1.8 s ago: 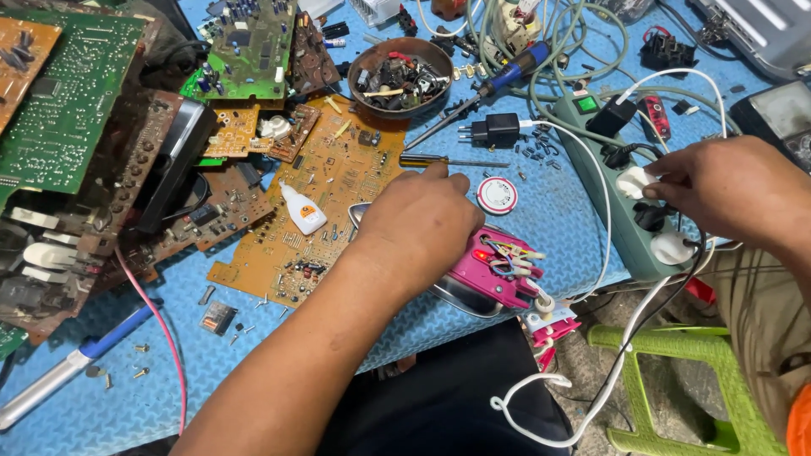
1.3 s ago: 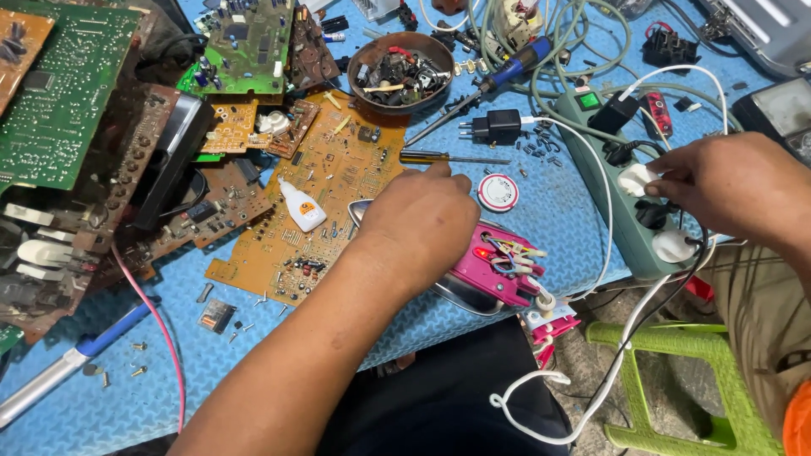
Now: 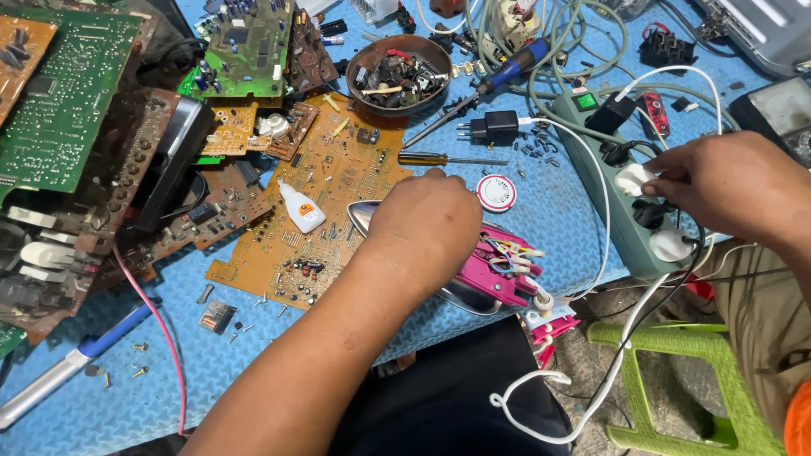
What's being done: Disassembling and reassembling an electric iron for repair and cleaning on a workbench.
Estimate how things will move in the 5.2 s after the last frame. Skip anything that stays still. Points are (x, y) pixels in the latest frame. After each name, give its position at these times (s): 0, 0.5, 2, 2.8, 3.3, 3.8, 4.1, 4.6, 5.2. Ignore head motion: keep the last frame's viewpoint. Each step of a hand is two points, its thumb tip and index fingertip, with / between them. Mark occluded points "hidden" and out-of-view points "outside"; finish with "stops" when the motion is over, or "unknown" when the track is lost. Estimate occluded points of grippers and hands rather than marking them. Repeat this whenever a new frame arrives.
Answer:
white power plug with cord: (634, 180) (633, 179) (633, 181) (636, 180) (787, 227) (718, 429) outside (648, 453) (659, 433)
left hand: (445, 222)/(457, 224) (452, 217)/(463, 221) (452, 219)/(462, 223) (454, 217)/(463, 223) (471, 209)/(468, 214) (461, 222)/(469, 234) (457, 221)/(467, 235) (458, 220)/(467, 232) (459, 234)/(433, 238)
right hand: (648, 187)/(658, 168) (646, 188)/(658, 169) (648, 188)/(657, 169) (649, 187)/(657, 169) (756, 221)/(763, 215) (724, 429)/(733, 434) outside outside/(655, 451) (659, 432)/(666, 433)

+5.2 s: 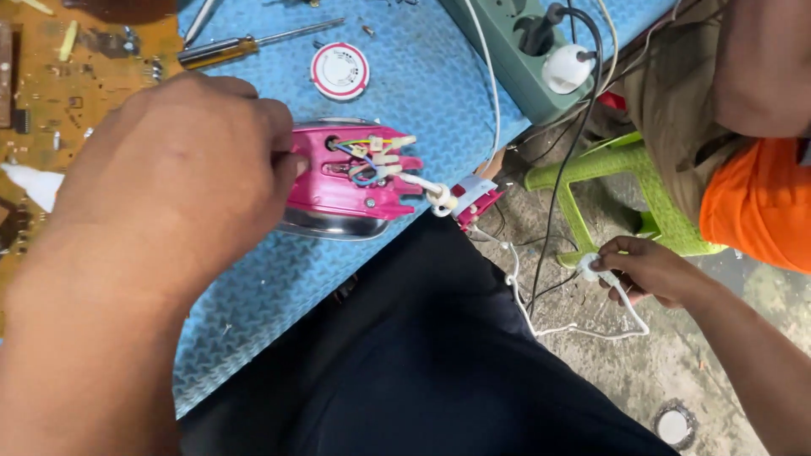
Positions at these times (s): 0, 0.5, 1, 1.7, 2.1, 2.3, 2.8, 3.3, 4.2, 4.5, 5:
white power plug with cord: (593, 267) (547, 289) (514, 272) hidden hidden hidden hidden hidden hidden hidden hidden
left hand: (286, 152)/(260, 168) (297, 167)/(250, 166) unknown
right hand: (593, 266)/(599, 265) (555, 294)/(548, 288) (503, 284)/(515, 262) (497, 253)/(496, 256) (490, 265)/(487, 234) (411, 254)/(378, 88) (378, 249)/(360, 112) (382, 235)/(369, 122) (386, 237)/(371, 129) (388, 245)/(372, 133) (379, 237)/(371, 124)

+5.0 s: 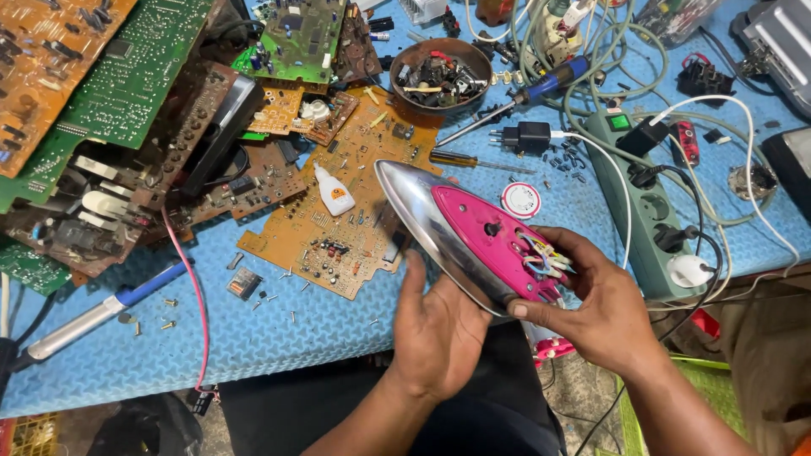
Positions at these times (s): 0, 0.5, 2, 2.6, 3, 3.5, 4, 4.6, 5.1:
pink and chrome iron base: (474, 238) (486, 232) (467, 246) (452, 244) (445, 242) stops
left hand: (412, 253)/(498, 225) (529, 387)/(521, 364) (485, 243)/(472, 223) (422, 253)/(402, 219) (416, 253)/(401, 223) stops
right hand: (515, 308)/(536, 236) (529, 292)/(548, 229) (542, 292)/(561, 236) (478, 248)/(467, 221) (473, 246)/(460, 225) (470, 242)/(466, 223) (474, 240)/(459, 226) (477, 243)/(462, 227) (468, 242)/(467, 226)

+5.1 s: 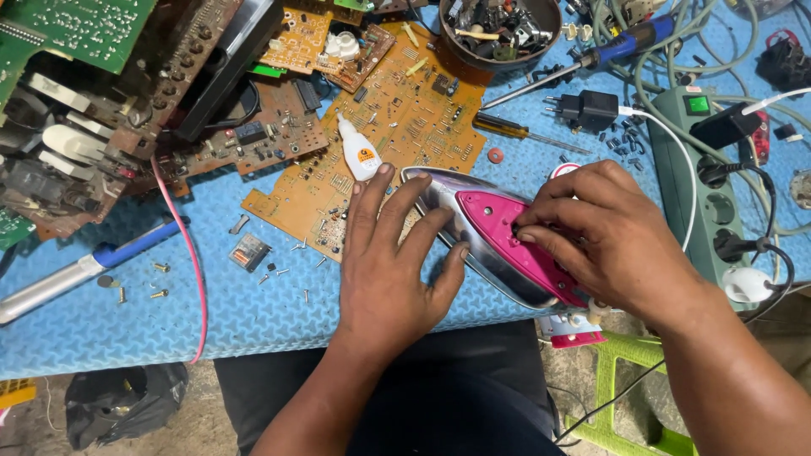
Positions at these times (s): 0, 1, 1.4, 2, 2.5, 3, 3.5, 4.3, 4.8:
left hand: (460, 241)/(449, 215) (460, 242)/(449, 214) (460, 243)/(448, 217) (459, 242)/(449, 215) (459, 242)/(449, 215) (459, 243)/(448, 217) (461, 245)/(450, 216) (344, 268)/(346, 248) unknown
right hand: (522, 238)/(521, 219) (528, 237)/(528, 220) (534, 240)/(524, 218) (526, 241)/(517, 218) (527, 241)/(514, 216) (530, 241)/(514, 216) (537, 243)/(525, 215) (660, 271)/(668, 243) (604, 388)/(602, 357)

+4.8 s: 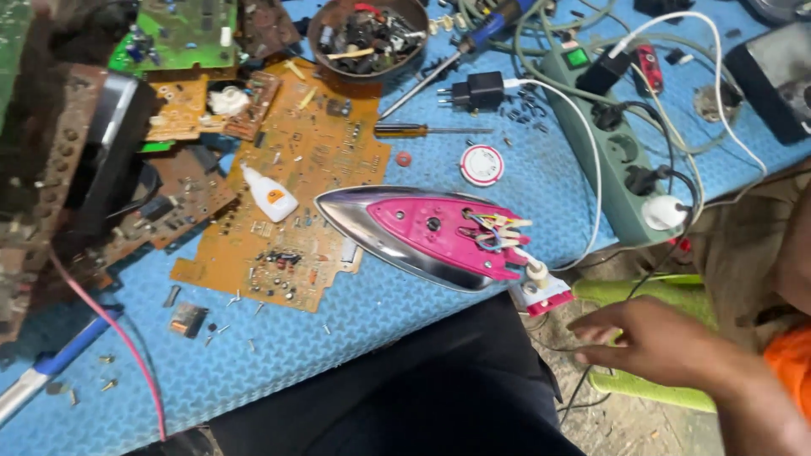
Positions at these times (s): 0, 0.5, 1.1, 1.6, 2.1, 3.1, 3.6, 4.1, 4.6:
white iron handle housing: (541, 290) (547, 286) (563, 370) (572, 412) (599, 421) (605, 352) (588, 316) (568, 327) (567, 307)
pink iron rear cover: (550, 304) (556, 297) (585, 395) outside outside (600, 392) (585, 359) (604, 370) (592, 372)
right hand: (577, 353)/(573, 322) (516, 316)/(580, 261) (558, 423)/(597, 372) outside/(605, 455) outside/(651, 445) (593, 421)/(591, 355) (573, 389)/(586, 339) (582, 405)/(613, 351) (594, 366)/(598, 355)

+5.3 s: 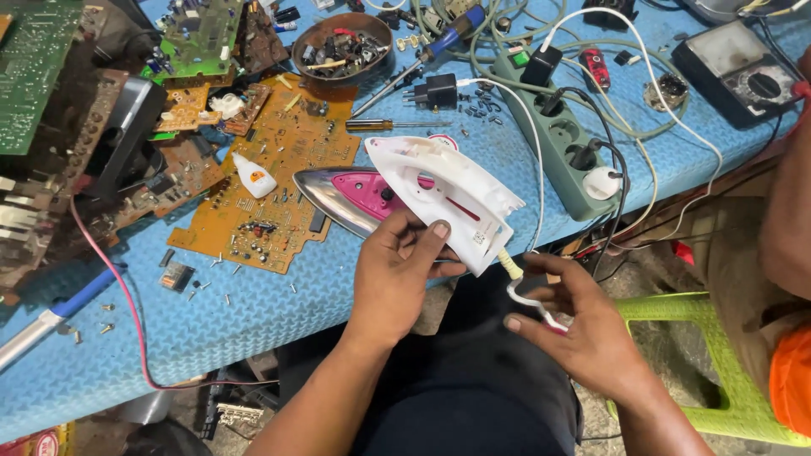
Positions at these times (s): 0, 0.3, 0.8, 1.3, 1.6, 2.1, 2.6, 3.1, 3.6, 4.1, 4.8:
white iron handle housing: (446, 199) (442, 204) (452, 207) (462, 201) (445, 193) (441, 188) (429, 181) (425, 182) (411, 186) (401, 193) (412, 204)
pink iron rear cover: (559, 324) (557, 323) (554, 322) (551, 321) (551, 321) (551, 321) (551, 321) (556, 320) (596, 309) (633, 295) (551, 380)
left hand: (442, 229)/(444, 225) (439, 231)/(442, 225) (396, 233)/(404, 218) (336, 188)/(345, 104) (372, 194)/(395, 135) (385, 166)/(396, 138) (383, 164)/(390, 136) (382, 168)/(392, 139) (372, 171)/(383, 135) (358, 180)/(368, 144) (363, 189)/(369, 154)
right hand: (512, 320)/(528, 262) (470, 296)/(520, 195) (465, 279)/(495, 212) (474, 278)/(503, 201) (470, 274)/(498, 198) (479, 268)/(496, 199) (552, 284)/(555, 265) (564, 311)/(560, 301) (612, 301)/(607, 292) (662, 291)/(659, 278) (550, 372)/(543, 364)

